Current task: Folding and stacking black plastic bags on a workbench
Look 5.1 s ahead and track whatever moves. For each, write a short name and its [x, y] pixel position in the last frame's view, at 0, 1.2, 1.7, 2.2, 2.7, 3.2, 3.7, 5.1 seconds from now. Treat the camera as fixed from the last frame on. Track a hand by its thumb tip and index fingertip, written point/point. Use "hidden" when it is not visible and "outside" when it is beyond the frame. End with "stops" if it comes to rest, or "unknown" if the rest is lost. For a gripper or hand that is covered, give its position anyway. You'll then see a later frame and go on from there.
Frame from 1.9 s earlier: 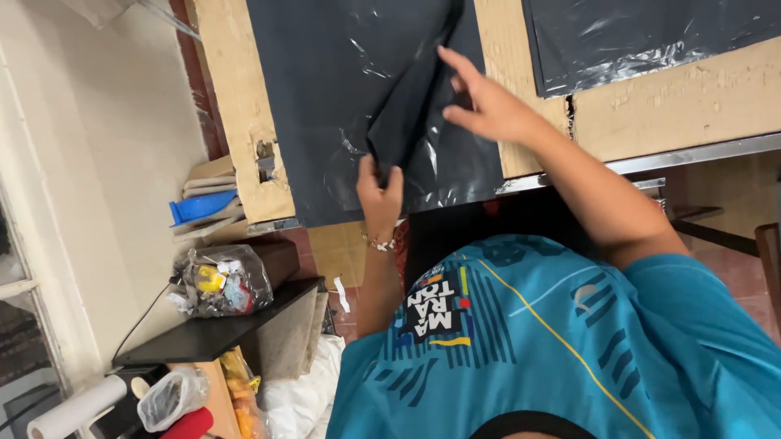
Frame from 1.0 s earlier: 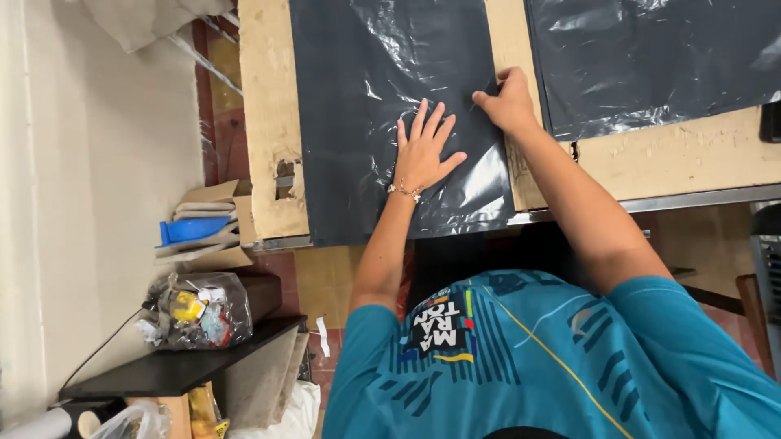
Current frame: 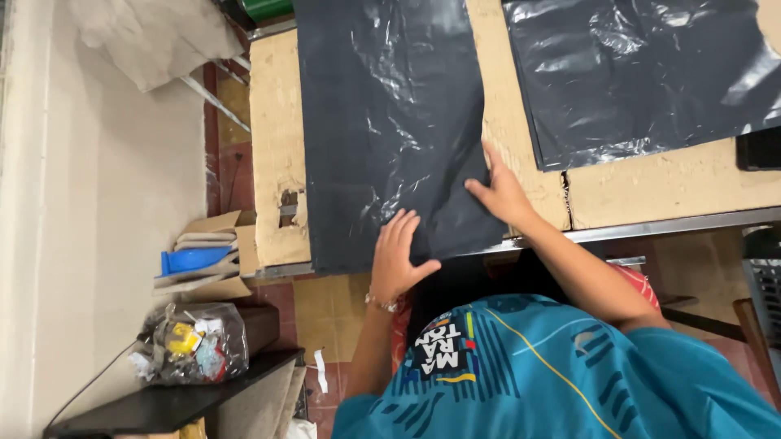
black plastic bag: [397, 128] [395, 89] [403, 91] [406, 89] [406, 107] [410, 106] [414, 106] [425, 163]
left hand: [443, 264]/[417, 214] [301, 110]/[303, 124] [320, 122]/[312, 126] [422, 107]/[414, 81] [327, 102]/[334, 109] [326, 117]/[319, 108] [301, 108]/[317, 106] [348, 159]/[364, 174]
right hand: [467, 181]/[480, 138] [459, 17]/[471, 22] [453, 11]/outside [443, 2]/outside [482, 93]/[473, 96] [453, 16]/[477, 1] unknown

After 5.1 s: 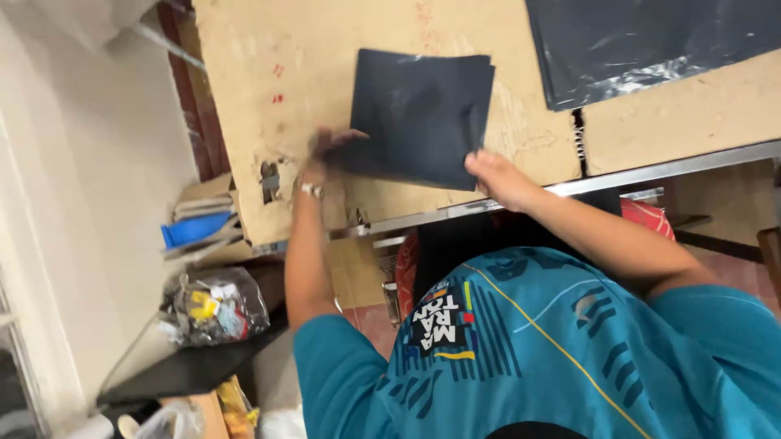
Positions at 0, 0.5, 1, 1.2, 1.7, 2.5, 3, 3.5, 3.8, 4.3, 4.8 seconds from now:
black plastic bag: [419, 119] [354, 162] [331, 162] stops
black plastic bag: [647, 43] outside outside outside [644, 136] [552, 1] outside outside [562, 69] [556, 84] [603, 97]
left hand: [330, 128]/[352, 140] [339, 150]/[318, 135] [574, 46]/[596, 4] outside [479, 233]/[501, 235] [437, 6]/[423, 22] [585, 13]/outside outside [405, 17]/[427, 17] [488, 142]/[479, 121] [599, 153]/[582, 147]

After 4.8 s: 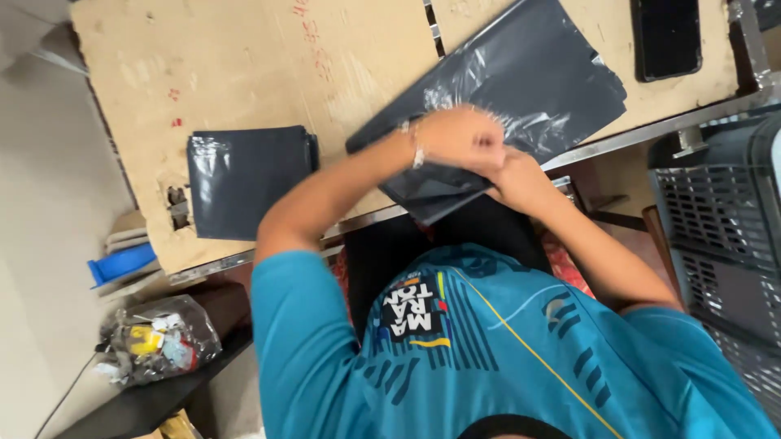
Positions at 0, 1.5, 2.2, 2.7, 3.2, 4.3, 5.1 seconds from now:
black plastic bag: [248, 180] hidden [263, 176] [280, 189] [485, 193] hidden hidden
black plastic bag: [500, 104] [272, 176] [255, 172] [281, 182] [507, 193] hidden hidden
left hand: [501, 156]/[489, 150] [186, 174]/[169, 179] [245, 164]/[194, 160] [242, 158]/[224, 158] [454, 220]/[434, 198] [343, 102]/[335, 92] outside
right hand: [482, 189]/[464, 174] [331, 160]/[330, 128] [290, 252]/[260, 215] [302, 192]/[281, 138] [576, 211]/[579, 184] unknown

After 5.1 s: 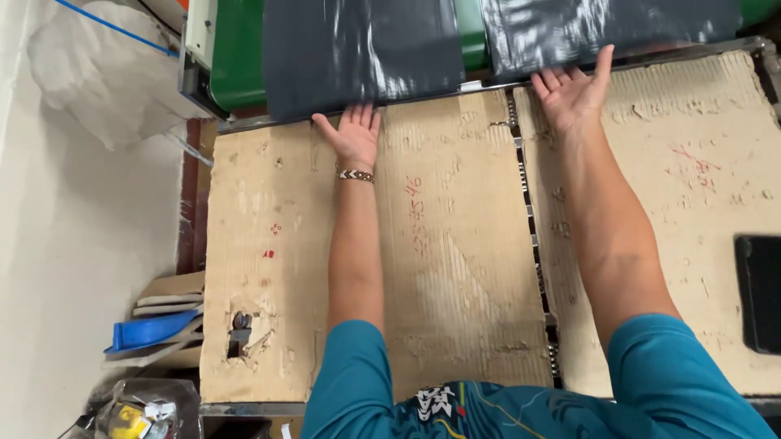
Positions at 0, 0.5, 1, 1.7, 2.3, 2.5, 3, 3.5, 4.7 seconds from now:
black plastic bag: [362, 51] [362, 204] [360, 398] [378, 262] [370, 277] [376, 281] [383, 291] [384, 292] [380, 273]
black plastic bag: [610, 30] [626, 228] stops
left hand: [314, 114]/[351, 98] [316, 277]/[315, 269] [251, 425]/[242, 436] [310, 328]/[288, 345] [296, 334]/[283, 325] [300, 326]/[293, 326] [302, 323]/[294, 326] [300, 328]/[293, 330] [287, 227]/[341, 216]
right hand: [609, 49]/[566, 61] [497, 310]/[498, 285] outside [486, 230]/[471, 239] [472, 290]/[505, 254] [481, 304]/[503, 276] [489, 325]/[504, 308] [502, 311]/[511, 311] [434, 211]/[436, 210]

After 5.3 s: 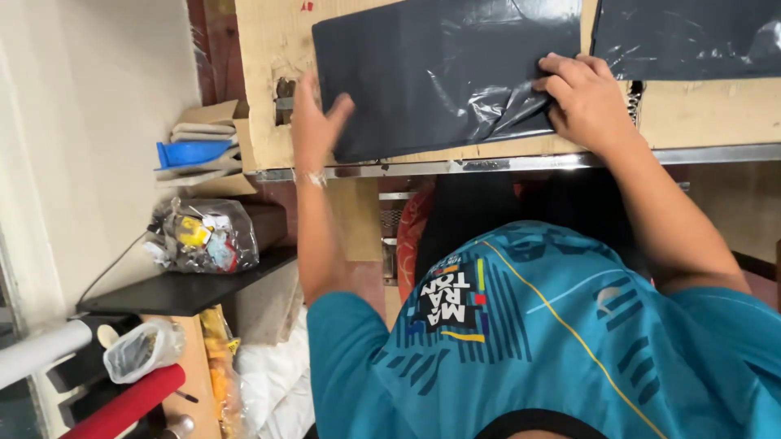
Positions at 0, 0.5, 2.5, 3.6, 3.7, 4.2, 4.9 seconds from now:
black plastic bag: [445, 76] [459, 87] [379, 92] stops
black plastic bag: [689, 39] [689, 39] outside outside outside outside outside
left hand: [347, 97]/[311, 71] [418, 196]/[406, 189] outside outside outside outside outside
right hand: [558, 102]/[540, 84] [426, 179]/[418, 150] unknown

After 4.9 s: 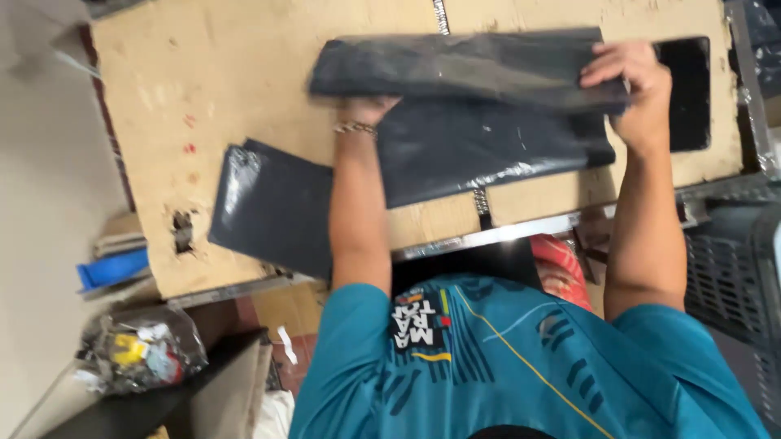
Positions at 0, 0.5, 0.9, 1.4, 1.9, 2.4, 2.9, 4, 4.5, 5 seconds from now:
black plastic bag: [276, 207] [276, 207] [276, 207] [276, 207] [276, 207] [276, 207] hidden [333, 224] [699, 264] outside
black plastic bag: [476, 104] [478, 138] [474, 134] [529, 169] [570, 142] [513, 200] [280, 209] [341, 221] [717, 265] outside
left hand: [344, 48]/[394, 47] [379, 133]/[361, 114] [424, 205]/[421, 187] [531, 203]/[525, 212] [529, 114]/[497, 101] [407, 218]/[401, 219] [202, 195]/[182, 184] [301, 189]/[277, 167] [476, 260]/[463, 221] [479, 213]/[483, 192]
right hand: [580, 83]/[585, 81] [613, 142]/[586, 139] [456, 212]/[447, 159] [515, 242]/[515, 224] [589, 204]/[593, 199] [529, 192]/[532, 173] [314, 208]/[323, 172] [364, 229]/[369, 161] outside outside

